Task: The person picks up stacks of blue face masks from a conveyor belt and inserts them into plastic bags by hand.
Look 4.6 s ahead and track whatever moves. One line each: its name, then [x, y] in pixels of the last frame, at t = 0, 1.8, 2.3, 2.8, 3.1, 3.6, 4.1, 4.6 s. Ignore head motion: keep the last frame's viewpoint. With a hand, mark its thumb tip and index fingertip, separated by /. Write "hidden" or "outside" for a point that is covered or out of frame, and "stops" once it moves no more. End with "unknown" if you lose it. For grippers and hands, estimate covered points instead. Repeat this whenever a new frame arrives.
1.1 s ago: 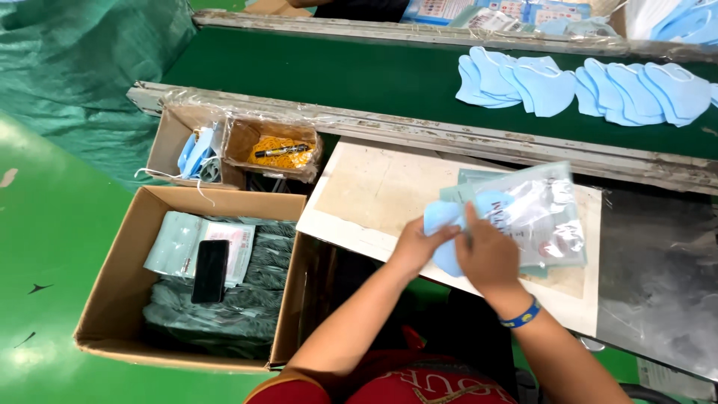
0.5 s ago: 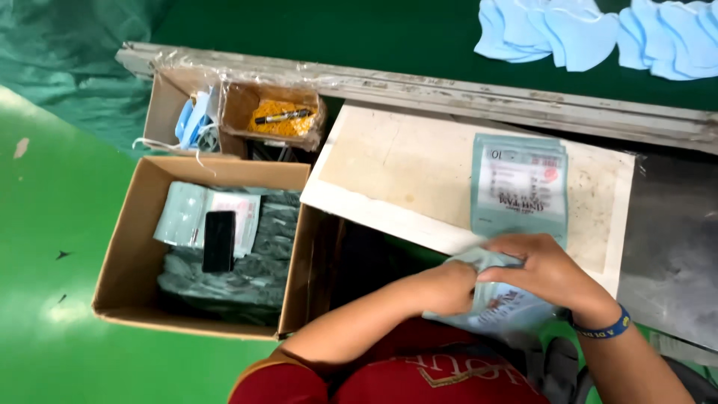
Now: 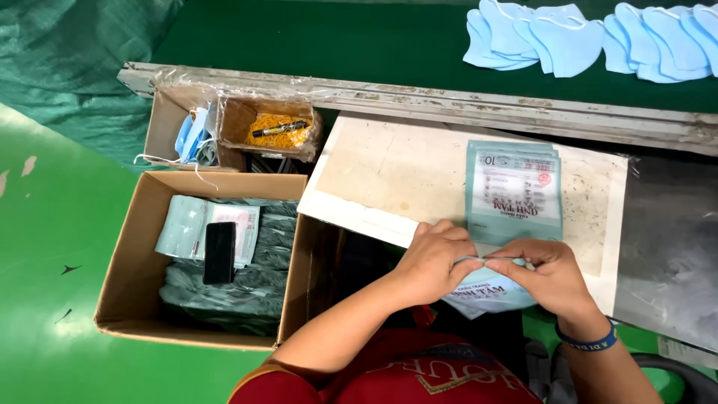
stack of blue face masks: [489, 292] [454, 174] hidden hidden hidden hidden hidden hidden
printed clear plastic bag: [489, 288] [449, 162] hidden hidden hidden hidden hidden hidden
stack of blue face masks: [534, 38] [534, 38] [534, 38] [555, 28] [516, 36] [400, 180] [387, 222] [389, 208]
left hand: [479, 270]/[474, 253] [368, 134]/[375, 136] [385, 111]/[374, 95] [544, 60]/[507, 42] [497, 79]/[476, 44] [404, 207]/[370, 140] [401, 231]/[380, 167] [412, 234]/[381, 174]
right hand: [496, 265]/[496, 259] [578, 209]/[566, 194] [555, 118]/[560, 101] [536, 91]/[565, 77] [548, 73]/[565, 55] [426, 205]/[425, 171] [421, 242]/[415, 180] [417, 234]/[417, 188]

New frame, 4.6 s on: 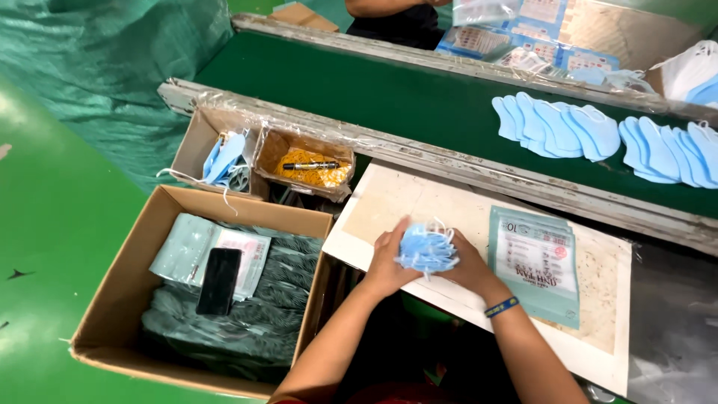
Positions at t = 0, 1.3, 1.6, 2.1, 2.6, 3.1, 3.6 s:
stack of blue face masks: [426, 249] [442, 255] [481, 270] [482, 307] [491, 361] [481, 280] [489, 266]
printed clear plastic bag: [534, 265] [534, 265] [534, 265] [512, 252] [531, 269] [532, 275] [525, 259]
left hand: [426, 278]/[405, 216] [439, 283]/[426, 241] [455, 312]/[454, 251] [453, 306]/[454, 279] [470, 359]/[474, 340] [478, 282]/[476, 268] [469, 282]/[474, 273]
right hand: [428, 279]/[432, 234] [428, 289]/[434, 261] [461, 297]/[468, 266] [519, 307]/[515, 292] [511, 294]/[501, 278] [501, 279]/[502, 260] [475, 289]/[481, 258]

